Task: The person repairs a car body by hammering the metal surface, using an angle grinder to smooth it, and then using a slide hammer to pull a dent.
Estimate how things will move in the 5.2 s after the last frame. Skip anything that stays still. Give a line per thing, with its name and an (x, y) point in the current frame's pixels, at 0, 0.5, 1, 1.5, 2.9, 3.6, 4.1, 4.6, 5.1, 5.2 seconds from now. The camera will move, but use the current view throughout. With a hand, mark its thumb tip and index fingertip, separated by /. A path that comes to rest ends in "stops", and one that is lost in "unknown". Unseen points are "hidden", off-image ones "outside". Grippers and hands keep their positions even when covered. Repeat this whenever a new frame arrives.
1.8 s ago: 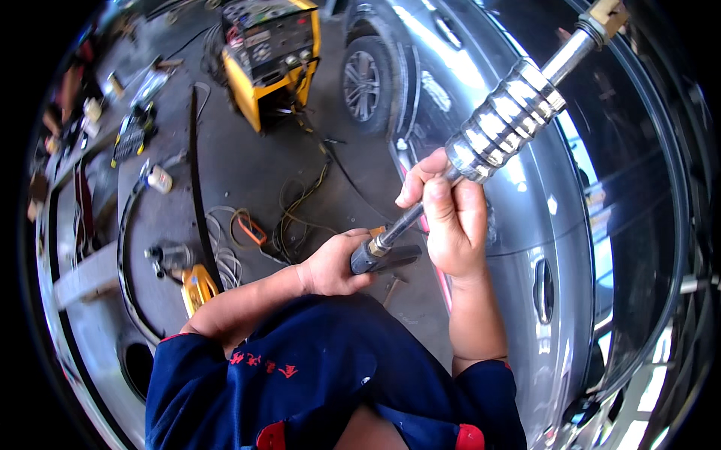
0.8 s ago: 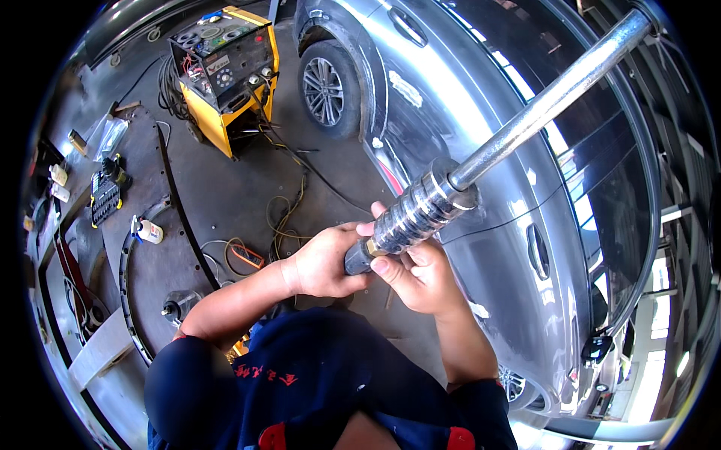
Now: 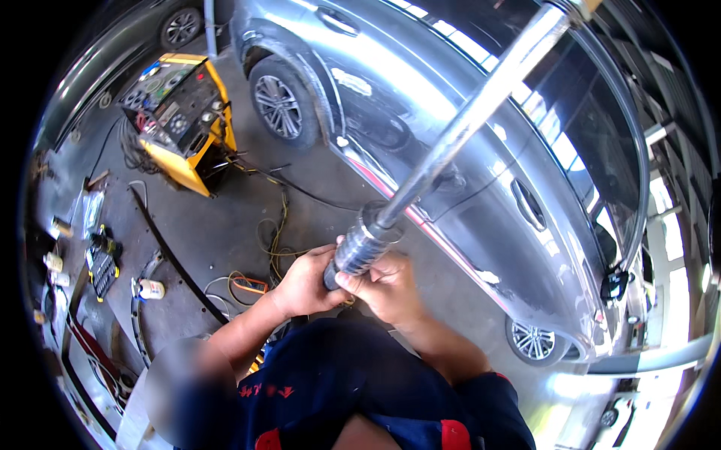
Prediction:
chrome slide hammer dent puller: (394, 211) (413, 254) (418, 298) (420, 287) (369, 258) (377, 267) (381, 245) (384, 240) stops
left hand: (347, 292)/(351, 263) (355, 299)/(354, 280) (349, 300)/(350, 307) (334, 252)/(314, 240) (293, 278)/(272, 265) (331, 297)/(325, 298) (325, 274)/(312, 264) (340, 267)/(328, 264) (341, 267)/(330, 265) (335, 274)/(322, 266)
right hand: (339, 280)/(339, 256) (372, 290)/(381, 248) (435, 271)/(416, 282) (432, 267)/(418, 273) (380, 227)/(378, 231) (382, 243)/(383, 245) (388, 233)/(384, 241) stops

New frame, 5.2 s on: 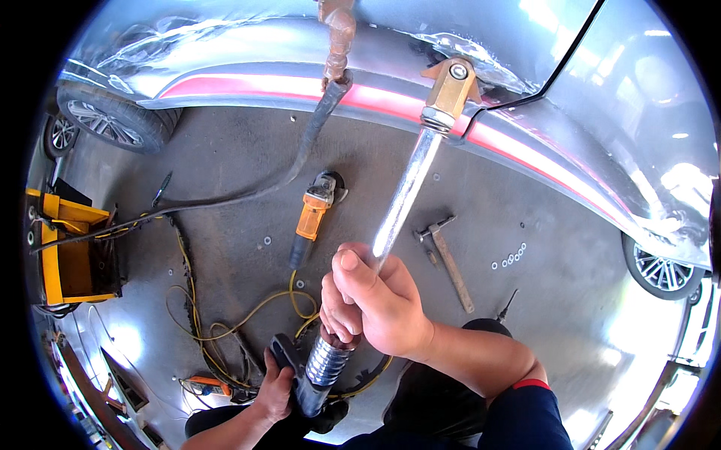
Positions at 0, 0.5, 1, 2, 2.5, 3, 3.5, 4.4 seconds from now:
chrome slide hammer dent puller: (381, 243) (384, 243) (381, 244) (374, 250) (370, 255) (376, 248) (376, 245) (373, 242)
left hand: (295, 370)/(274, 344) (294, 368)/(270, 344) (294, 357)/(308, 352) (288, 367)/(280, 341) (305, 369)/(309, 349) (299, 369)/(306, 342) (311, 368)/(310, 345) (282, 357)/(268, 339)
right hand: (345, 258)/(348, 297) (351, 247)/(355, 295) (340, 269)/(338, 291) (323, 317)/(319, 304) (331, 315)/(325, 329) (336, 305)/(331, 324) (329, 306)/(329, 321) (310, 311)/(311, 282)

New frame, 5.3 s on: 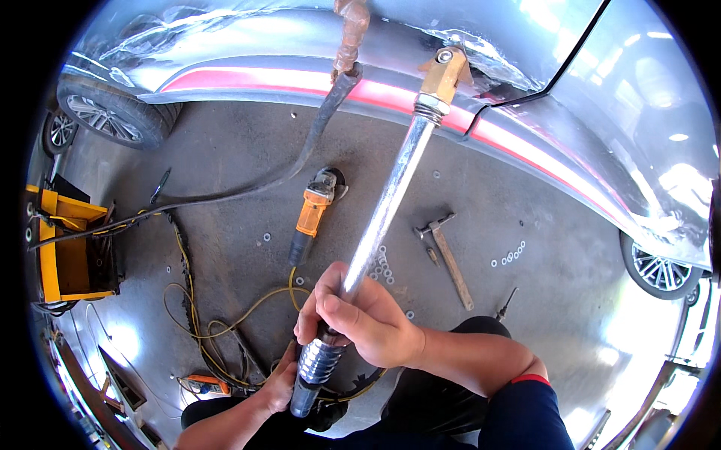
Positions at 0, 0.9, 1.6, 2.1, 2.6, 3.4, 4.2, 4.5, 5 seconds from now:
chrome slide hammer dent puller: (372, 238) (375, 238) (373, 238) (358, 242) (346, 236) (339, 232) (333, 237) (341, 242) (339, 243)
left hand: (306, 367)/(309, 345) (309, 359)/(314, 354) (298, 355)/(301, 334) (322, 397)/(325, 396) (319, 397)/(325, 396) (320, 397)/(327, 395) (325, 395)/(333, 390) (325, 388)/(331, 380) (324, 401)/(334, 394)
right hand: (327, 304)/(322, 312) (331, 303)/(322, 312) (304, 325)/(302, 303) (322, 326)/(315, 320) (317, 324)/(311, 321) (316, 326)/(313, 321) (307, 335)/(298, 321) (306, 315)/(285, 281) (296, 342)/(284, 325)

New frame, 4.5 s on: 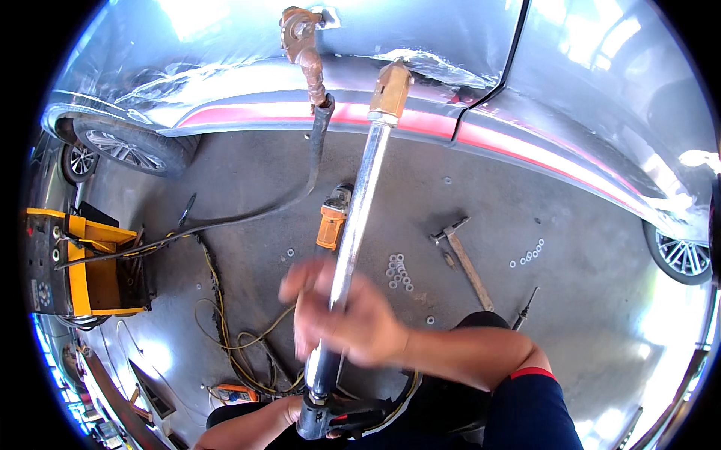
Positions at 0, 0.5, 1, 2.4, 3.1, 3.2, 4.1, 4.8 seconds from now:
chrome slide hammer dent puller: (348, 252) (347, 254) (363, 247) (355, 250) (368, 252) (365, 249) (370, 259) (355, 251)
left hand: (343, 392)/(350, 384) (342, 403)/(353, 397) (318, 365)/(321, 351) (352, 409)/(368, 404) (351, 407)/(367, 402) (351, 409)/(367, 405) (345, 392)/(354, 382) (355, 405)/(370, 400)
right hand: (303, 313)/(288, 285) (296, 337)/(288, 323) (321, 318)/(323, 299) (328, 332)/(329, 325) (317, 314)/(308, 293) (325, 286)/(312, 263) (340, 339)/(334, 321) (336, 322)/(333, 314)

